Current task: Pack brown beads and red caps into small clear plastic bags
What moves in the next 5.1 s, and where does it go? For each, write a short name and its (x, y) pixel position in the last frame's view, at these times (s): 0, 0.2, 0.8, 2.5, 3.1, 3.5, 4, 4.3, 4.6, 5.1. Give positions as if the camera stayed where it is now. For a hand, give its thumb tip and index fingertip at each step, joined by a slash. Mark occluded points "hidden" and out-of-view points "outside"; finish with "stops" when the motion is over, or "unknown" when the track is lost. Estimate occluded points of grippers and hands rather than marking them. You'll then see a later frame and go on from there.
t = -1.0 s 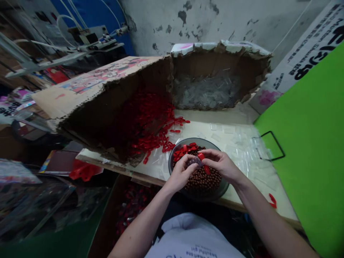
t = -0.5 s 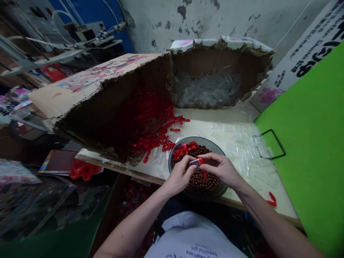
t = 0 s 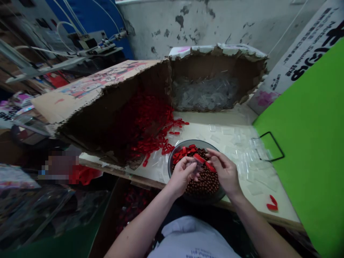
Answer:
small clear plastic case: (197, 166) (200, 168) (203, 184) hidden hidden hidden hidden hidden hidden hidden
red flip cap: (203, 161) (205, 163) (209, 183) hidden hidden hidden hidden hidden hidden hidden
small clear plastic case: hidden hidden hidden (216, 164) (200, 163) (196, 168) (197, 165) (197, 167) (199, 171) (202, 170)
left hand: (197, 163)/(195, 163) (201, 166)/(198, 166) (206, 173)/(204, 184) (128, 190)/(124, 187) (183, 172)/(186, 162) (180, 173)/(184, 161) (194, 171)/(194, 161) (195, 170)/(195, 165) (201, 172)/(202, 171) (202, 175)/(203, 168)
right hand: (211, 159)/(206, 151) (221, 163)/(215, 151) (211, 154)/(193, 152) (217, 165)/(214, 160) (203, 165)/(201, 168) (197, 171)/(192, 167) (199, 169)/(196, 165) (197, 172)/(197, 166) (201, 167)/(197, 163) (206, 161)/(204, 159)

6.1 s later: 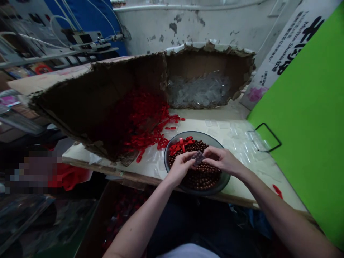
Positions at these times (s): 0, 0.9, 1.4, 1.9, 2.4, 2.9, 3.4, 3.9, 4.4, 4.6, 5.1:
small clear plastic case: (198, 158) (193, 152) (194, 154) (206, 152) (211, 146) (208, 149) (205, 154) (178, 149) (180, 148) (182, 148) (196, 155)
left hand: (197, 160)/(198, 152) (189, 157)/(194, 150) (192, 158)/(194, 151) (206, 158)/(203, 146) (212, 154)/(206, 139) (209, 155)/(206, 141) (206, 159)/(204, 149) (178, 149)/(177, 147) (180, 156)/(178, 144) (178, 157)/(180, 145) (196, 156)/(197, 153)
right hand: (205, 160)/(204, 158) (212, 156)/(209, 156) (212, 156)/(208, 156) (211, 155)/(208, 155) (205, 167)/(203, 167) (203, 167)/(201, 166) (210, 145)/(204, 145) (201, 142)/(197, 139) (191, 144)/(188, 140) (193, 144)/(189, 141) (208, 152)/(202, 146)

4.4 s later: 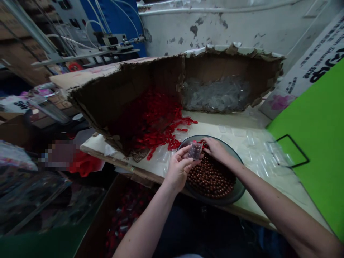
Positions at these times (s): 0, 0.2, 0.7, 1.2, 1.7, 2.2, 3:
small clear plastic case: (195, 150) (197, 152) (212, 161) (216, 166) (213, 168) (214, 169) (208, 173)
red flip cap: hidden hidden (221, 151) (218, 155) (215, 157) (217, 161) (212, 165)
left hand: (195, 159)/(194, 147) (194, 160)/(195, 148) (212, 162)/(213, 158) (218, 168)/(217, 164) (218, 170)/(218, 167) (218, 174)/(220, 171) (215, 175)/(215, 175)
right hand: (204, 148)/(201, 144) (205, 148)/(202, 145) (224, 159)/(218, 152) (224, 165)/(217, 156) (221, 167)/(215, 159) (221, 171)/(216, 164) (218, 173)/(212, 167)

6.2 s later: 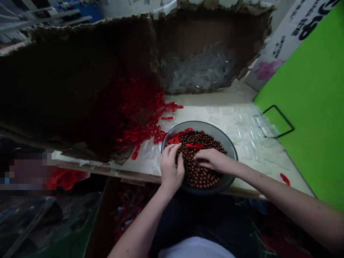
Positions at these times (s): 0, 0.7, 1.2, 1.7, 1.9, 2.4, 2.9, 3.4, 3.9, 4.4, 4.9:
small clear plastic case: (198, 159) (202, 153) (202, 162) (193, 153) (195, 147) (199, 147) (196, 145) (195, 148) (204, 157) (202, 158) (203, 163)
red flip cap: (194, 146) (194, 146) (194, 146) (194, 146) (196, 145) (202, 140) (210, 134) (225, 144) (216, 156) (212, 158) (212, 164)
left hand: (180, 154)/(182, 144) (200, 160)/(200, 151) (204, 162)/(204, 159) (193, 158)/(191, 150) (198, 159)/(194, 143) (203, 159)/(199, 141) (201, 159)/(197, 141) (196, 152)/(195, 142) (206, 161)/(206, 150) (204, 162)/(206, 152) (204, 166)/(209, 156)
right hand: (199, 163)/(195, 165) (205, 161)/(201, 147) (209, 158)/(204, 154) (210, 154)/(207, 153) (203, 148)/(201, 145) (204, 147)/(204, 146) (213, 136)/(210, 132) (227, 134)/(219, 130) (212, 148)/(208, 144) (210, 155)/(205, 148) (210, 161)/(205, 155)

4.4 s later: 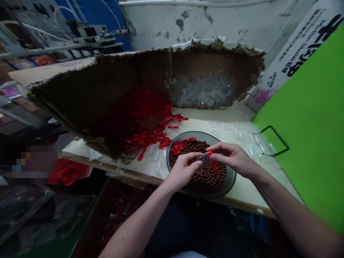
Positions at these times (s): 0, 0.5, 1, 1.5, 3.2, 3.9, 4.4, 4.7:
small clear plastic case: (204, 160) (204, 164) (203, 160) (208, 168) hidden hidden hidden hidden
red flip cap: (212, 160) (215, 163) (217, 154) (224, 159) hidden hidden hidden hidden
small clear plastic case: hidden hidden hidden hidden (258, 179) (226, 164) (201, 153) (197, 161)
left hand: (205, 163)/(207, 155) (205, 167)/(209, 159) (205, 159)/(204, 153) (212, 169)/(210, 165) (113, 186)/(105, 187) (181, 156)/(184, 146) (179, 159)/(184, 147) (179, 159)/(184, 147)
right hand: (210, 157)/(206, 152) (210, 163)/(206, 159) (212, 150)/(204, 146) (235, 141)/(218, 135) (254, 179)/(258, 174) unknown

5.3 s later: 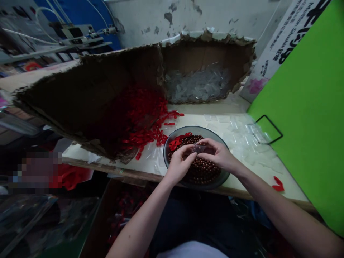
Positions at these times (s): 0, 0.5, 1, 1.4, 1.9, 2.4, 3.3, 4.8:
small clear plastic case: (197, 149) (196, 155) (199, 152) (197, 151) (159, 138) (167, 141) (199, 154) (200, 161)
red flip cap: hidden hidden hidden hidden hidden hidden (208, 144) (207, 156)
left hand: (196, 153)/(197, 147) (197, 156)/(198, 155) (200, 160)/(201, 149) (197, 159)/(199, 149) (159, 136)/(160, 136) (157, 137)/(167, 139) (200, 155)/(198, 153) (201, 160)/(200, 159)
right hand: (198, 155)/(196, 145) (201, 159)/(197, 152) (207, 149)/(200, 144) (208, 148)/(206, 146) (188, 142)/(185, 142) (180, 146)/(176, 144) (209, 142)/(209, 147) (207, 134)/(200, 136)

